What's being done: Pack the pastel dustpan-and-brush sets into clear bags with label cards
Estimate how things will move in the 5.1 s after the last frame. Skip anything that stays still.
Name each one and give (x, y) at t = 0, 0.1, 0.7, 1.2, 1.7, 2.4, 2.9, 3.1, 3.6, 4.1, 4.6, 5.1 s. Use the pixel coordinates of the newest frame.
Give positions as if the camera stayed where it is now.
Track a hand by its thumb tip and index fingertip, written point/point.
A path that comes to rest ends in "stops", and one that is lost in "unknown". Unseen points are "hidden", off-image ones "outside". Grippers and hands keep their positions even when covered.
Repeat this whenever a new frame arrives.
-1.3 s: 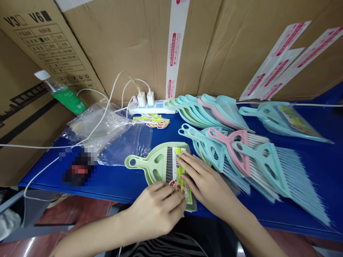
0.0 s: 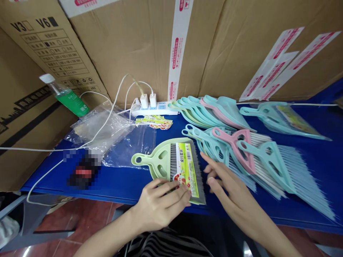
green dustpan-and-brush set: (171, 166) (173, 166) (183, 177) (192, 183) (192, 181) (173, 179) (171, 171) (169, 170) (165, 168) (153, 165) (147, 165) (147, 163)
yellow-green label card: (186, 170) (187, 170) (200, 181) (213, 188) (211, 186) (189, 183) (186, 175) (183, 174) (179, 171) (165, 169) (159, 168) (160, 165)
clear plastic bag: (130, 146) (130, 146) (130, 146) (134, 146) (136, 155) (144, 162) (151, 166) (148, 166) (153, 168) stops
left hand: (189, 200)/(192, 195) (190, 202)/(192, 196) (142, 159)/(145, 160) (142, 147)/(140, 150) (142, 151)/(143, 155) (161, 160)/(158, 166) (132, 149)/(135, 149) (127, 152)/(132, 152) (133, 155)/(131, 158) (120, 156)/(122, 156) (113, 157)/(115, 156) (175, 218)/(173, 177)
right hand: (207, 174)/(197, 151) (204, 172)/(196, 147) (203, 179)/(192, 159) (216, 190)/(203, 167) (217, 187)/(203, 165) (195, 185)/(185, 165) (192, 176)/(183, 158) (188, 175)/(181, 156) (184, 173)/(177, 157) (181, 177)/(174, 162) (181, 177)/(172, 164) (182, 180)/(172, 161)

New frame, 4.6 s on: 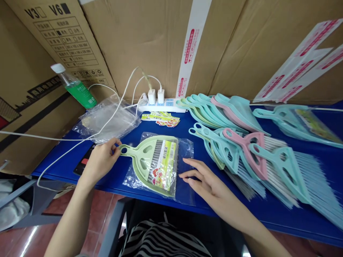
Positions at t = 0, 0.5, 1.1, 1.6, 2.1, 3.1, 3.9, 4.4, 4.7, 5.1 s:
green dustpan-and-brush set: (152, 161) (152, 159) (156, 160) (156, 157) (155, 157) (159, 155) (166, 153) stops
clear plastic bag: (160, 167) (160, 166) (163, 169) (161, 168) (159, 167) (164, 163) (168, 162) stops
left hand: (119, 150)/(120, 150) (179, 215)/(178, 174) (169, 201)/(177, 187) (164, 200)/(170, 179) (185, 234)/(185, 191) (154, 195)/(168, 208) (153, 190)/(160, 181) (155, 198)/(160, 177) (150, 183)/(158, 175) (154, 179)/(162, 176)
right hand: (188, 176)/(178, 161) (188, 178)/(178, 159) (193, 164)/(177, 152) (194, 161)/(183, 158) (186, 164)/(179, 152) (196, 175)/(184, 161) (191, 191)/(185, 176) (202, 173)/(186, 173) (201, 173)/(188, 175) (199, 174)/(184, 173)

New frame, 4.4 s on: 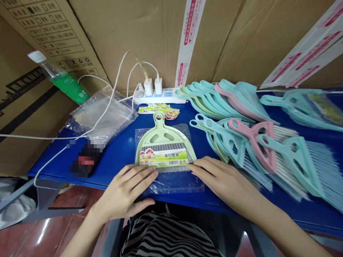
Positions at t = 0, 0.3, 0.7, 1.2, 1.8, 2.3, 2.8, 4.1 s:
green dustpan-and-brush set: (164, 148) (164, 147) (164, 147) (168, 148) (171, 145) (172, 143) (171, 145) (172, 146)
yellow-green label card: (164, 158) (164, 158) (164, 157) (168, 158) (170, 155) (170, 154) (170, 156) (171, 157)
clear plastic bag: (167, 158) (167, 158) (167, 158) (170, 159) (173, 157) stops
left hand: (155, 196)/(159, 175) (149, 182)/(157, 172) (153, 177)/(161, 173) (150, 175)/(157, 175) (151, 170)/(158, 167) (152, 167)/(154, 166) (152, 171)/(155, 170) (146, 174)/(149, 178)
right hand: (204, 168)/(187, 168) (204, 170)/(189, 171) (201, 170)/(184, 169) (205, 175)/(185, 173) (204, 170)/(190, 168) (207, 168)/(189, 166) (207, 172)/(189, 168) (198, 190)/(190, 170)

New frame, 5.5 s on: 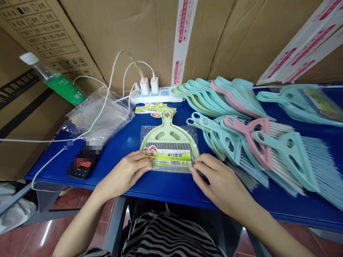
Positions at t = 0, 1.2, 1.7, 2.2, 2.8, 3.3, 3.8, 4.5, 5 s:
green dustpan-and-brush set: (169, 146) (170, 147) (169, 147) (169, 147) (170, 148) (169, 151) stops
yellow-green label card: (168, 158) (169, 160) (168, 160) (168, 159) (169, 161) (169, 165) stops
left hand: (152, 168)/(149, 175) (150, 159)/(150, 163) (147, 157)/(145, 148) (143, 154)/(144, 150) (140, 158)/(142, 155) (139, 161)/(140, 153) (138, 161)/(143, 155) (157, 171)/(164, 163) (141, 167)/(151, 162)
right hand: (194, 166)/(193, 176) (195, 159)/(192, 148) (193, 158)/(192, 143) (193, 158)/(191, 142) (198, 160)/(193, 148) (200, 158)/(198, 148) (170, 176)/(167, 166) (180, 174)/(173, 165) (198, 173)/(185, 163)

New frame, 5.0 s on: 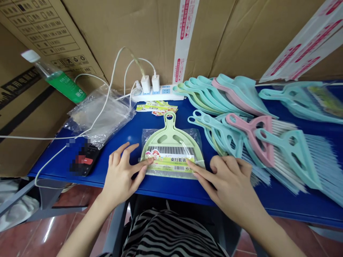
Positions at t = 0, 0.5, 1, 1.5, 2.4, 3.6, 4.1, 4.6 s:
left hand: (142, 165)/(152, 160) (142, 162)/(149, 157) (149, 176)/(160, 176) (159, 170)/(171, 170) (152, 167)/(164, 167) (155, 164)/(162, 164) (159, 165)/(169, 160) (156, 164)/(166, 161)
right hand: (199, 170)/(186, 160) (201, 169)/(191, 160) (194, 178)/(184, 173) (176, 173)/(171, 164) (179, 169)/(170, 161) (195, 164)/(184, 161) (198, 162)/(186, 160) (200, 162)/(195, 163)

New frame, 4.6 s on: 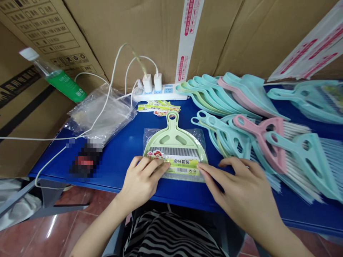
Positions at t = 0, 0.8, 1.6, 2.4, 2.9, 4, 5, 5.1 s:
green dustpan-and-brush set: (174, 151) (174, 151) (174, 150) (174, 150) (174, 149) (175, 151) (176, 157) (175, 157)
left hand: (158, 168)/(169, 164) (138, 165)/(153, 162) (133, 166)/(146, 161) (157, 178)/(171, 161) (161, 179)/(175, 164) (153, 177)/(157, 165) (146, 178)/(155, 171) (146, 177)/(154, 172)
right hand: (205, 166)/(199, 168) (206, 164)/(202, 170) (205, 178)/(193, 167) (173, 182)/(169, 163) (181, 184)/(173, 160) (210, 178)/(194, 167) (216, 182)/(197, 169) (219, 181)/(201, 169)

